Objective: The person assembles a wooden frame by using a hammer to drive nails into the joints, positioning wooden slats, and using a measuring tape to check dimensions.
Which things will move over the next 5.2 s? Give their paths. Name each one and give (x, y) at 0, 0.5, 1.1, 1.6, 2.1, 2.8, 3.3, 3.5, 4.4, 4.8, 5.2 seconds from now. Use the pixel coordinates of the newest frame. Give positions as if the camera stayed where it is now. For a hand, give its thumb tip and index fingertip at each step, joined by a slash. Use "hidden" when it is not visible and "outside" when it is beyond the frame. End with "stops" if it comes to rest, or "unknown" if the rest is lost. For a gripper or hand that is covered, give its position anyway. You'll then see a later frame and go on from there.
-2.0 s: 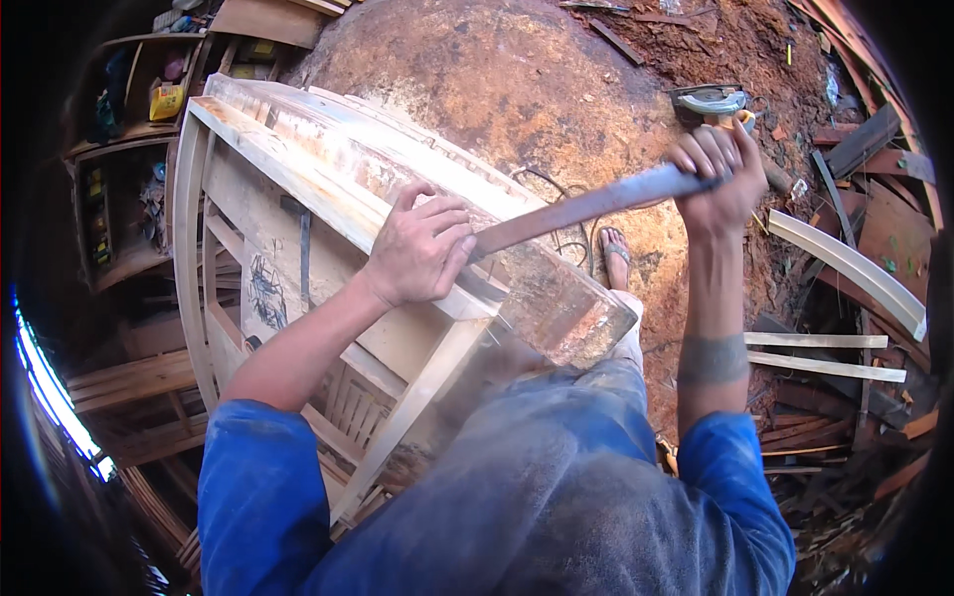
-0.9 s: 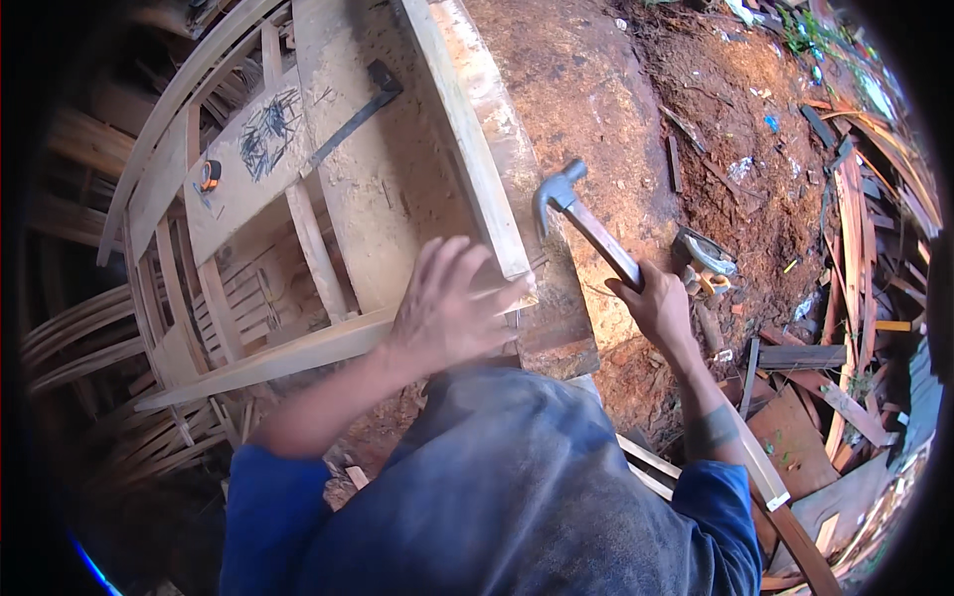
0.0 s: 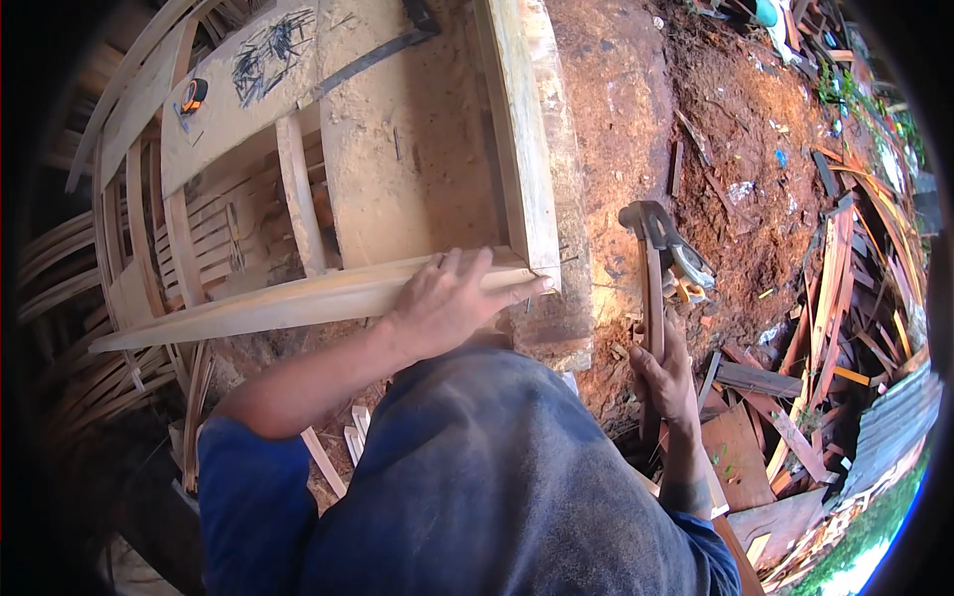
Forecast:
claw hammer with wooden handle: (653, 298) (620, 310) (630, 316) (610, 321) (759, 317) (785, 331) (753, 322) (623, 329) (732, 319) (803, 334) (768, 328)
large U-shaped wooden frame: (514, 89) (516, 87) (526, 71) (528, 74) (517, 86) (524, 76) (531, 67) (524, 67) (504, 90) (510, 70) (506, 76)
left hand: (487, 291)/(546, 283) (472, 291)/(544, 283) (469, 291)/(534, 284) (466, 292)/(528, 283) (470, 295)/(536, 282) (467, 287)/(522, 275) (463, 288)/(519, 275) (459, 289)/(520, 273) (436, 295)/(440, 266) (431, 294)/(436, 267) (428, 297)/(436, 268)
right hand: (637, 349)/(638, 339) (624, 343)/(618, 348) (636, 344)/(627, 354) (667, 331)/(654, 336) (758, 333)/(739, 338) (791, 321)/(775, 331) (741, 317)/(725, 324) (619, 347)/(611, 359) (735, 322)/(718, 334) (806, 326)/(790, 337) (752, 327)/(736, 337)

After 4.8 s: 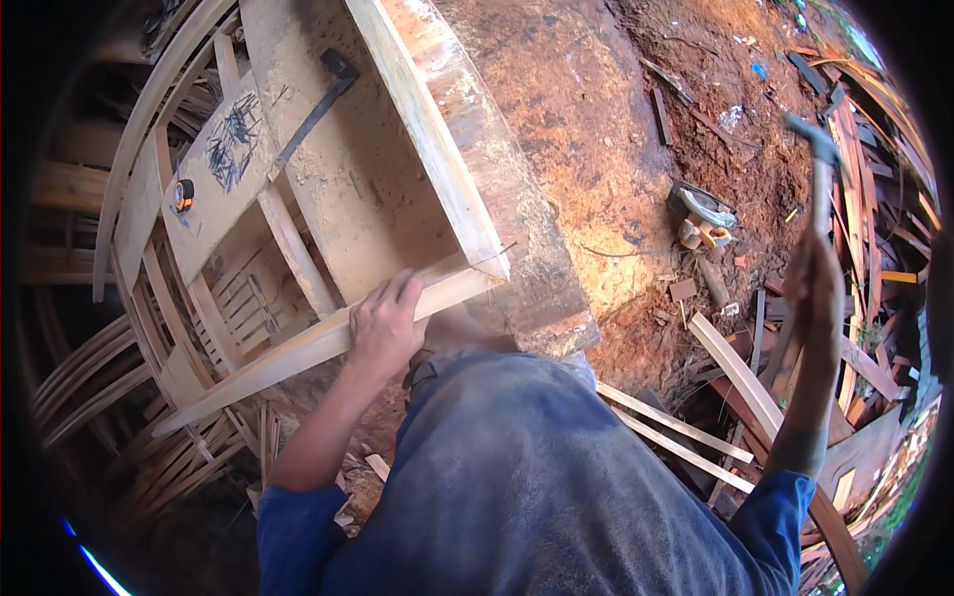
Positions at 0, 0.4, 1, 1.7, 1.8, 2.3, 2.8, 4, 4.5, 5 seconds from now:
claw hammer with wooden handle: (814, 238) (772, 244) (799, 271) (731, 345) (647, 388) (420, 389) (417, 363) (478, 479) (477, 473) (463, 462)
large U-shaped wooden frame: (405, 89) (402, 96) (402, 108) (362, 77) (362, 77) (377, 63) (378, 69) (383, 58) (382, 54) (370, 50)
left hand: (421, 308)/(416, 282) (419, 311)/(416, 283) (420, 310)/(418, 284) (413, 255)/(401, 242) (444, 162)/(436, 156) (505, 167)/(484, 160) (500, 164)/(484, 160) (487, 145)/(468, 138) (490, 137)/(471, 130) (485, 127)/(465, 123)
right hand: (815, 228)/(801, 247) (754, 249)/(740, 266) (805, 254)/(785, 277) (735, 344)/(716, 345) (652, 389)/(632, 389) (457, 410)/(434, 399) (455, 437)/(441, 428) (498, 475)/(486, 463) (493, 473)/(484, 461) (488, 462)/(475, 452)

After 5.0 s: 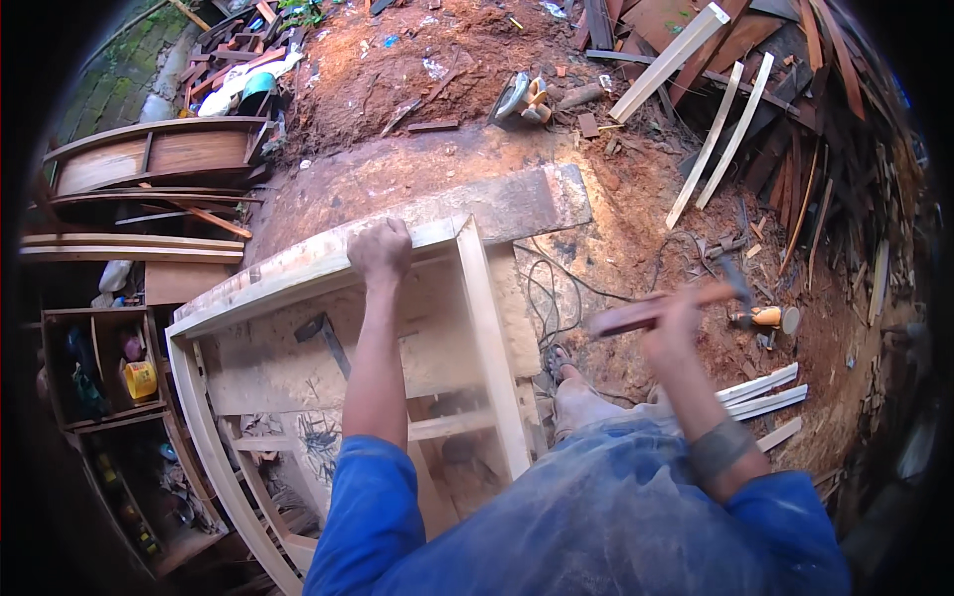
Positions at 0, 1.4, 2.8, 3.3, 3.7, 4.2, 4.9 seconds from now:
claw hammer with wooden handle: (678, 304) (626, 292) (659, 252) (613, 270) (625, 262) (525, 264) (478, 56)
left hand: (388, 214)/(385, 235) (378, 223)/(373, 244) (387, 203)/(386, 224) (386, 205)/(381, 226) (383, 210)/(379, 230) (374, 211)/(374, 230) (480, 287)/(446, 307)
right hand: (681, 278)/(668, 288) (629, 273)/(627, 287) (655, 238)/(646, 249) (600, 253)/(591, 265) (620, 247)/(608, 257) (515, 263)/(522, 285) (469, 56)/(483, 64)

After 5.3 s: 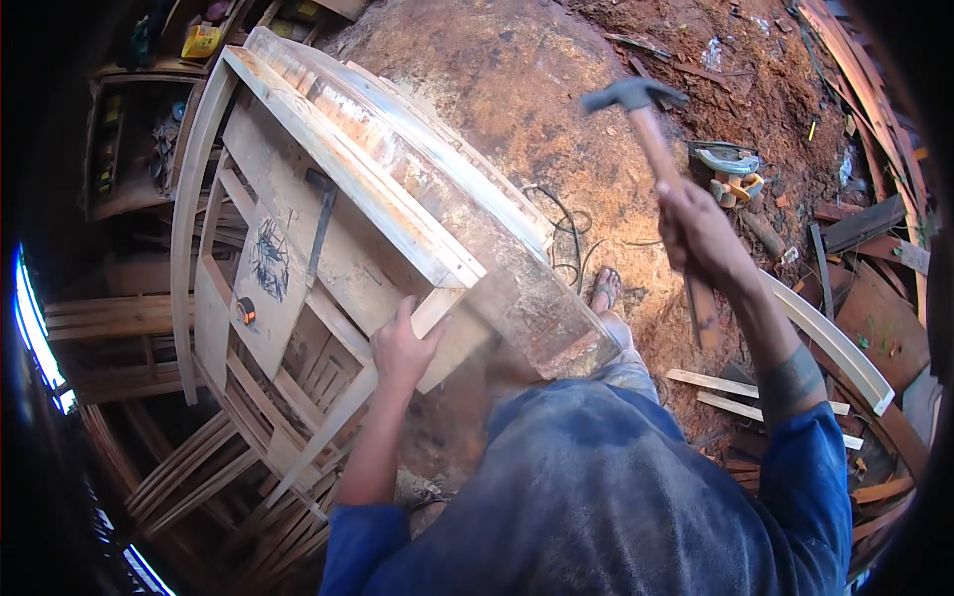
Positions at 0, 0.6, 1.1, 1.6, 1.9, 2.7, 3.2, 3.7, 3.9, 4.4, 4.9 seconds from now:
claw hammer with wooden handle: (669, 186) (626, 237) (569, 289) (578, 278) (553, 288) (456, 137) (379, 124) (325, 245) (332, 237) stops
large U-shaped wooden frame: (340, 156) (352, 142) (344, 147) (346, 146) (345, 140) (316, 96) stops
left hand: (447, 317)/(416, 299) (451, 310)/(420, 296) (448, 313)/(418, 299) (447, 312)/(417, 298) (448, 311)/(419, 299) (441, 389)/(417, 373) (528, 490)/(536, 487) (543, 472)/(549, 470) (462, 513)/(464, 506) (554, 499)/(564, 498) (395, 542)/(396, 539)
right hand: (661, 186)/(663, 209) (602, 267)/(599, 270) (558, 339)/(570, 340) (563, 317)/(574, 309) (562, 329)/(559, 312) (403, 319)/(404, 284) (372, 216)/(366, 184) (324, 414)/(315, 406) (375, 492)/(374, 488) (379, 513)/(379, 506) (331, 529)/(330, 525)

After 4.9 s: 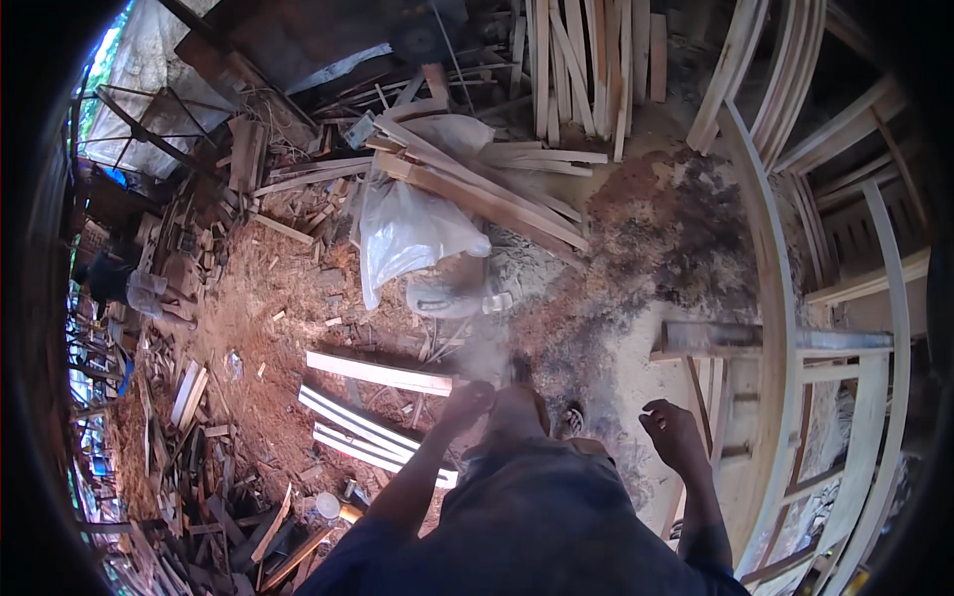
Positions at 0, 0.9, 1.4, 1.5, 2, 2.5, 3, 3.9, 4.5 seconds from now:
thin pale wooden slat: hidden (491, 189) (540, 166) (582, 137) (820, 469) outside outside outside outside
left hand: (487, 393)/(489, 389) (424, 171)/(430, 165) (496, 190)/(496, 191) (536, 193)/(534, 190) (694, 493)/(704, 485) outside outside outside outside
right hand: (644, 419)/(649, 411) (625, 304)/(631, 316) (598, 365)/(597, 376) (579, 392)/(577, 402) (522, 573)/(522, 571) outside outside outside outside

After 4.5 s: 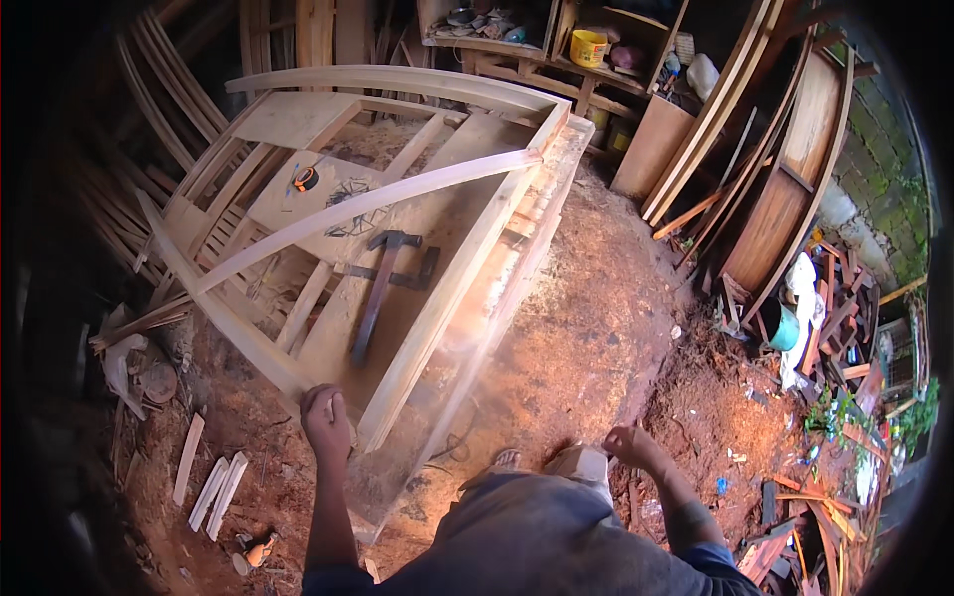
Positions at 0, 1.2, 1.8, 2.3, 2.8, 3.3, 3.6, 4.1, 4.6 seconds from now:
claw hammer with wooden handle: (377, 291) (377, 291) (377, 291) (377, 291) (377, 291) (371, 312) (420, 230) (608, 184) (635, 168)
thin pale wooden slat: (358, 206) (383, 226) (385, 214) (379, 201) (379, 201) (379, 201) (379, 201) (407, 191) (404, 197)
large U-shaped wooden frame: (465, 268) (487, 242) stops
left hand: (339, 397)/(339, 393) (338, 244)/(337, 223) (348, 205)/(341, 203) (361, 211)/(361, 212) (316, 179)/(318, 180) (368, 428)/(366, 418) (330, 360)/(338, 352) (482, 148)/(478, 151) (520, 147)/(515, 147)
right hand: (604, 445)/(610, 443) (534, 162)/(524, 144) (527, 155)/(513, 133) (548, 141)/(542, 132) (446, 203)/(434, 203) (351, 306)/(360, 314) (403, 222)/(391, 230) (633, 192)/(621, 185) (642, 167)/(648, 170)

